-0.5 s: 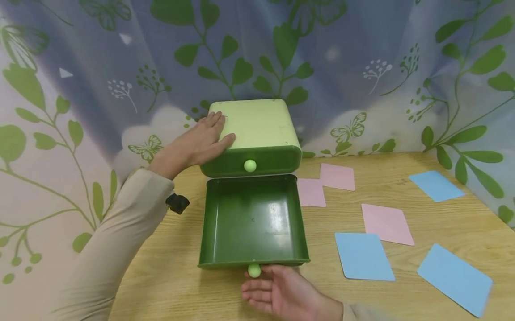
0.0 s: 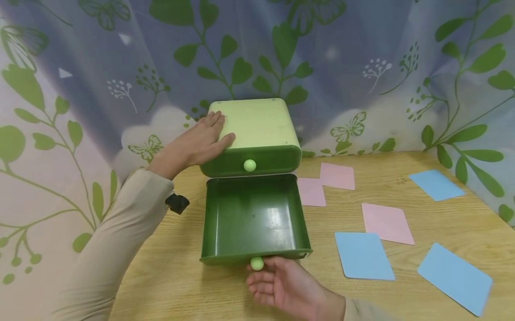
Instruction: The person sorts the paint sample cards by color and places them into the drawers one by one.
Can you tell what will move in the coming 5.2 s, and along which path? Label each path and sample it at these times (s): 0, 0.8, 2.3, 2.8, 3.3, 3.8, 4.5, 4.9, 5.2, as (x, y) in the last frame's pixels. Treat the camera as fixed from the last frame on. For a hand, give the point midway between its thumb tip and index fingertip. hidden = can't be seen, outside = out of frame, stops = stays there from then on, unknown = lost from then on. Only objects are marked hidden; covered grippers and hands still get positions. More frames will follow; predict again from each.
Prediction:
blue paint sample card: (365, 256) (365, 256) (363, 254) (367, 259) (367, 255) (350, 208) (296, 203) (265, 208) (254, 211)
right hand: (255, 259) (256, 252) (354, 242) (352, 245) (358, 228) (363, 196) (315, 192) (285, 196) (273, 197)

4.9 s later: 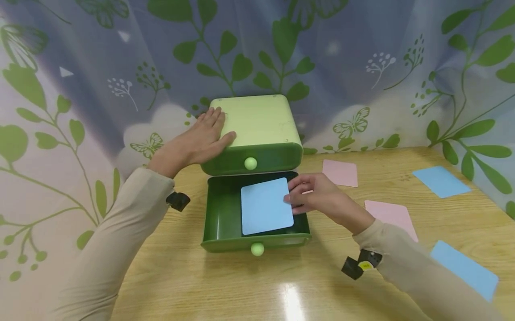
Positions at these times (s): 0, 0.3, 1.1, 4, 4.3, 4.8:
blue paint sample card: (266, 206) (255, 208) (240, 219) stops
right hand: (286, 194) (274, 195) (269, 194) (438, 255) (442, 253) (443, 252)

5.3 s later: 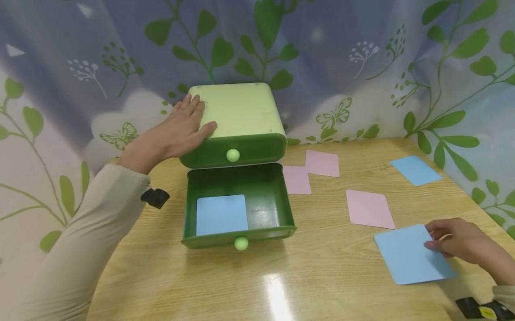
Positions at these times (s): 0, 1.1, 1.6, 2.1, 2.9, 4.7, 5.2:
blue paint sample card: hidden (372, 227) (340, 212) (301, 202) (246, 212) stops

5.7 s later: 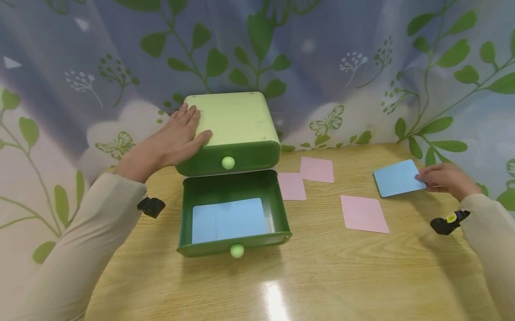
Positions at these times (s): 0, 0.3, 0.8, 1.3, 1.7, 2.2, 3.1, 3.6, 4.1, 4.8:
green middle drawer with round knob: (235, 242) (235, 242) (235, 242) (235, 242) (235, 242) (235, 242) (235, 242) (235, 242) (235, 241) (231, 210)
blue paint sample card: (395, 177) (389, 173) (356, 179) (328, 185) (309, 193) (279, 201) (252, 217) stops

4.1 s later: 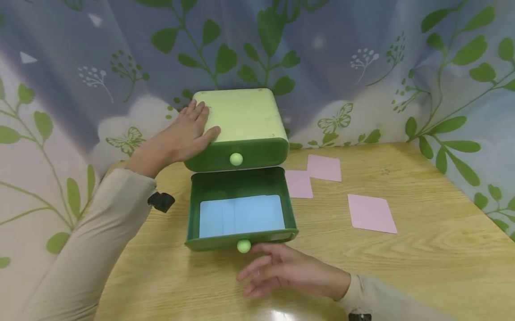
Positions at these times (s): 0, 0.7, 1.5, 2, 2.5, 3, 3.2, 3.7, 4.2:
green middle drawer with round knob: (242, 237) (239, 206) (237, 180) stops
green bottom drawer with round knob: hidden hidden (233, 199) (233, 199) (239, 197) (239, 201) (239, 204) (240, 211) (242, 219)
right hand: (249, 260) (244, 229) (241, 193) (246, 205) (239, 200) (239, 203) (239, 206) (241, 217) (241, 230)

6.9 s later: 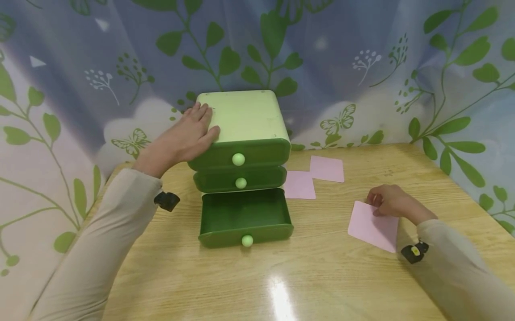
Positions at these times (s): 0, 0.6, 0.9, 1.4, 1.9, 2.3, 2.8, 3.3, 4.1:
pink paint sample card: (373, 226) (332, 204) (312, 203) (267, 211) (237, 212) stops
pink paint sample card: (299, 185) (299, 185) (299, 185) (299, 185) (299, 185) (299, 185) (299, 185) (297, 187) (307, 201)
right hand: (366, 206) (342, 192) (325, 194) (288, 199) (291, 197) (300, 190) (301, 178) (299, 185) (320, 193)

